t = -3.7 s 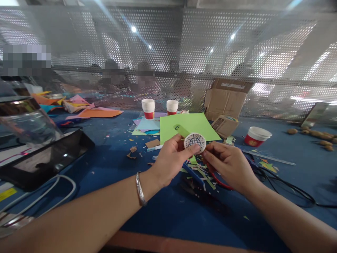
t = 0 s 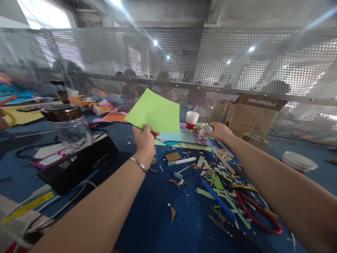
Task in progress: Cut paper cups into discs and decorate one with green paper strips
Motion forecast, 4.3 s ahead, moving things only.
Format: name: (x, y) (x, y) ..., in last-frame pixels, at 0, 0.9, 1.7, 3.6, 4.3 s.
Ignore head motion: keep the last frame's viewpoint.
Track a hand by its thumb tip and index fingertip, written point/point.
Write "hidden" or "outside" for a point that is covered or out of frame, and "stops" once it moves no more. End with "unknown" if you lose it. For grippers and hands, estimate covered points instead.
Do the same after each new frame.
patterned paper cup disc: (207, 130) (224, 127) hidden (225, 135) (225, 135)
green paper sheet: (155, 113) (154, 112) (156, 111) (160, 146) (163, 146)
left hand: (148, 126)/(145, 125) (147, 125)/(145, 124) (149, 125)/(146, 124) (148, 139)/(145, 129) unknown
right hand: (206, 131)/(207, 127) (220, 131)/(221, 127) unknown

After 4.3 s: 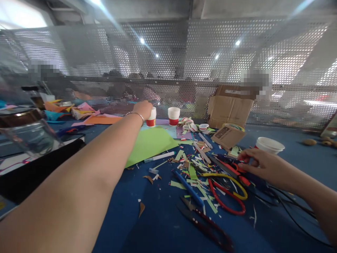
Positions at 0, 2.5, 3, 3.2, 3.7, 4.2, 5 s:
black smartphone: (37, 169) hidden outside outside outside outside outside
right hand: (238, 163)/(239, 163) (239, 164)/(239, 163) (213, 181)/(212, 180) (205, 182)/(203, 177) (196, 196)/(194, 193) (197, 195)/(194, 194) (198, 197)/(196, 194)

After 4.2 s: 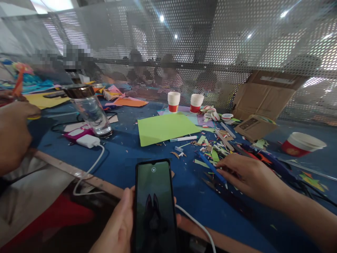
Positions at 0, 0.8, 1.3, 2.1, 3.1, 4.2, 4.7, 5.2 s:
black smartphone: (154, 207) (152, 206) (149, 207) (148, 205) (147, 204) (128, 188) (108, 179) (91, 172)
white charging cable: (199, 223) (196, 221) (195, 216) (193, 213) (194, 211) (178, 200) (151, 215) (127, 228)
left hand: (143, 186)/(159, 176) (155, 192)/(151, 172) (165, 202)/(152, 179) (157, 198)/(145, 175) (151, 210)/(149, 175) (124, 202)/(134, 158) unknown

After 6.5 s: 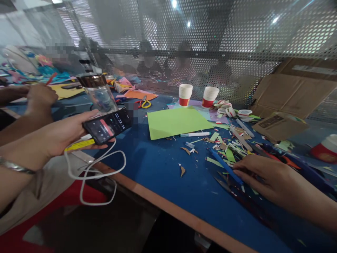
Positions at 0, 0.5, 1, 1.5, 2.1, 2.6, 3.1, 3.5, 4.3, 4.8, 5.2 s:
black smartphone: (108, 126) (111, 128) (113, 130) (117, 129) (119, 131) (117, 131) (116, 126) (118, 126) (117, 125) (108, 126) (111, 126)
white charging cable: (103, 174) (106, 174) (108, 174) (113, 174) (114, 172) (112, 167) (115, 162) (116, 163) (114, 162) (107, 163) (107, 164)

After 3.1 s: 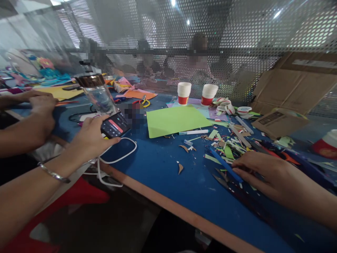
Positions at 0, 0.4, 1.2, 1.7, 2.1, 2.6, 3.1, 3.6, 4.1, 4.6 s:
black smartphone: (114, 126) (116, 125) (115, 125) (106, 126) (108, 125) (111, 123) (115, 119) stops
red and white paper cup: (184, 92) (184, 92) (184, 92) (184, 92) (184, 92) (184, 92) (184, 92) (187, 90) (224, 87) (249, 136)
red and white paper cup: hidden hidden hidden hidden hidden hidden hidden hidden (221, 75) (237, 127)
white charging cable: (113, 160) (114, 161) (112, 161) (105, 162) (105, 163) (114, 148) stops
left hand: (119, 137)/(107, 116) (120, 136)/(109, 115) (116, 136)/(109, 113) (109, 137)/(99, 113) (111, 137)/(97, 107) (172, 100)/(166, 108) (184, 83)/(185, 81) (185, 83)/(186, 83) (217, 83)/(211, 86) (242, 136)/(229, 138)
right hand: (237, 170)/(234, 170) (237, 170)/(234, 170) (237, 170)/(234, 171) (236, 170)/(233, 170) (238, 171)/(234, 171) (238, 171)/(234, 172) (239, 168)/(236, 173) (239, 167)/(237, 172) (250, 156)/(244, 153) (254, 147)/(258, 127)

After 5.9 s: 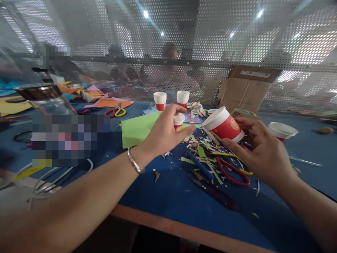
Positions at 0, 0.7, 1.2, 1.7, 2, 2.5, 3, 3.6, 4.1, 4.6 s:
red and white paper cup: (224, 126) (178, 105) (184, 108) (185, 108) (186, 108) (177, 105) (170, 103) (177, 105) (194, 110) (199, 112)
red and white paper cup: (179, 122) (177, 128) (177, 128) (177, 128) (177, 128) (177, 128) (177, 128) (177, 128) hidden hidden
red and yellow scissors: (229, 164) (229, 164) (228, 164) (228, 163) (229, 164) (225, 143) (222, 140) (224, 142) (238, 142) (232, 151)
left hand: (194, 129)/(188, 115) (190, 107)/(175, 99) (190, 108)/(184, 107) (193, 113)/(184, 104) (194, 114)/(185, 103) (187, 113)/(175, 100) (179, 110)/(169, 99) (185, 111)/(178, 102) (195, 121)/(187, 110) (200, 129)/(187, 113)
right hand: (222, 140)/(232, 122) (224, 146)/(224, 146) (206, 167)/(209, 167) (231, 166)/(230, 166) (238, 168)/(236, 168) (236, 152)/(236, 153) (233, 148)/(225, 133) (220, 154)/(220, 146) (232, 147)/(224, 146) (235, 156)/(216, 149)

